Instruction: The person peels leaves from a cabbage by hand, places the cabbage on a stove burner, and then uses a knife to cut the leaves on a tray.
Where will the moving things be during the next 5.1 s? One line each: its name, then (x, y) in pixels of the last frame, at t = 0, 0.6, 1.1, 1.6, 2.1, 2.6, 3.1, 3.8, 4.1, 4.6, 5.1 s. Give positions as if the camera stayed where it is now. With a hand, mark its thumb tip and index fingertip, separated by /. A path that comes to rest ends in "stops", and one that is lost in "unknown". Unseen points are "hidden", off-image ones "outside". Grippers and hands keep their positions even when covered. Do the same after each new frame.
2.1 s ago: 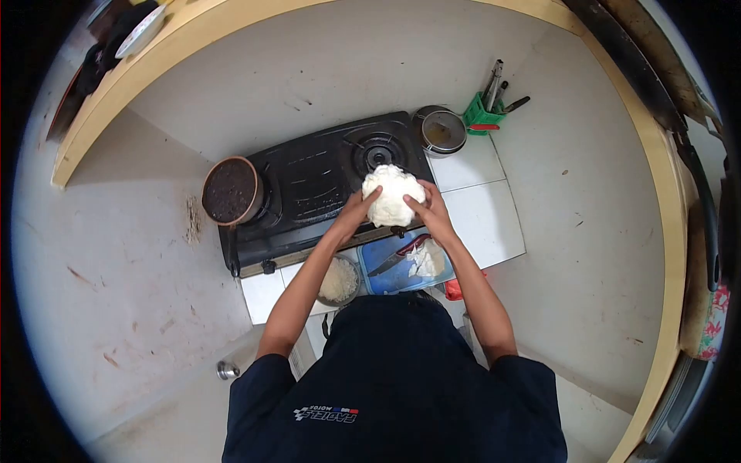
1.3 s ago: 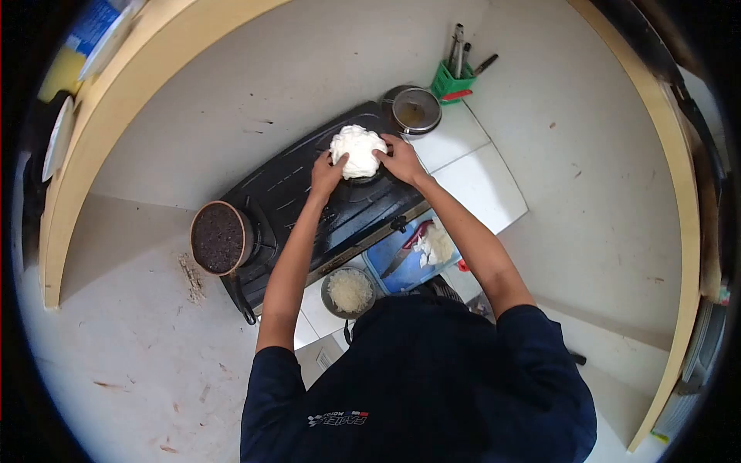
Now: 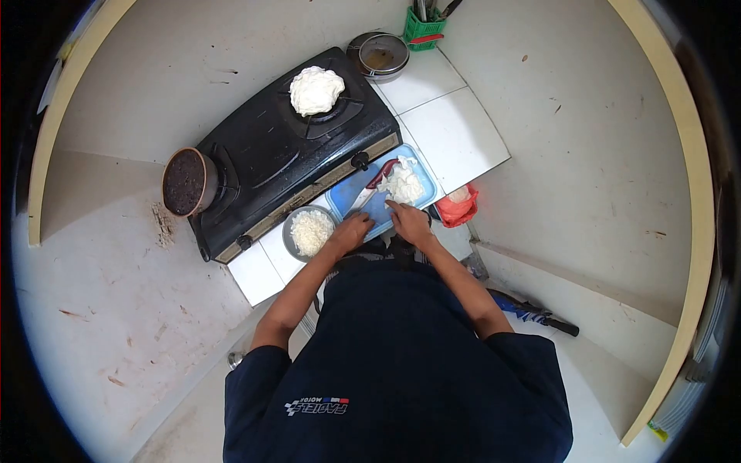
small bunch of cabbage leaves: hidden hidden hidden hidden hidden (368, 206) (374, 186) (385, 179) (384, 174) (383, 166) (373, 170)
left hand: (363, 233)/(373, 225) (370, 228)/(374, 221) (375, 206)/(374, 202) (374, 203)/(382, 183) (375, 200)/(380, 187) (363, 203)/(366, 196) (357, 186)/(360, 179) (377, 176)/(379, 168) (370, 168)/(373, 162) (374, 169)/(377, 166) (370, 176)/(365, 159)
right hand: (393, 215)/(389, 202) (388, 207)/(388, 202) (397, 203)/(400, 187) (411, 198)/(404, 181) (397, 199)/(391, 185) (390, 202)/(381, 191) (387, 194)/(384, 184) (392, 185)/(385, 173) (391, 178)/(387, 172) (391, 171)/(387, 164) (381, 177)/(379, 173)

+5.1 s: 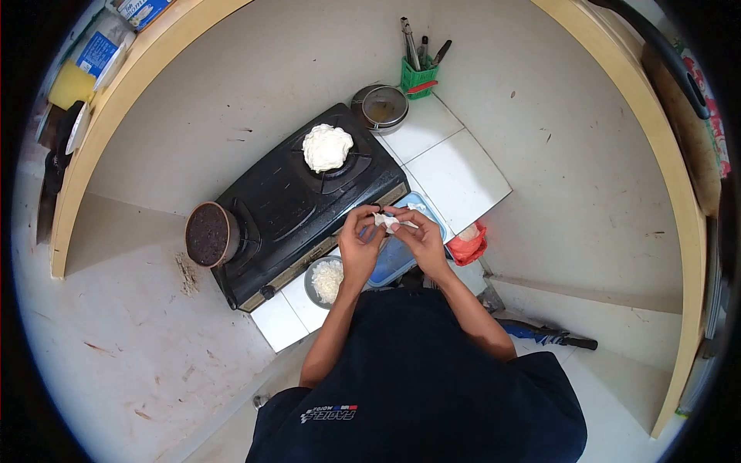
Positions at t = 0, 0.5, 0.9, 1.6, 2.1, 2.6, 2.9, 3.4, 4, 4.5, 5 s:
red-handled knife: (395, 227) (395, 227) (395, 227) (395, 227) (395, 227) (395, 227) (375, 245) (369, 244) (411, 232) (408, 242) (407, 246)
small bunch of cabbage leaves: (387, 221) (384, 224) (384, 229) (381, 235) (385, 231) (368, 228) (335, 241) (338, 254) (380, 249) stops
left hand: (385, 227)/(379, 212) (381, 227)/(374, 213) (381, 235)/(380, 220) (379, 238)/(380, 232) (381, 237)/(379, 229) (367, 236)/(367, 227) (333, 246)/(333, 237) (336, 259)/(335, 251) (378, 253)/(377, 249) (383, 261)/(382, 250) (384, 261)/(380, 246)
right hand: (395, 228)/(393, 224) (392, 230)/(392, 225) (391, 232)/(397, 232) (388, 240)/(388, 230) (394, 235)/(392, 226) (391, 231)/(388, 216) (395, 237)/(386, 230) (403, 235)/(397, 226) (426, 242)/(428, 232) (424, 258)/(425, 249) (419, 260)/(423, 252)

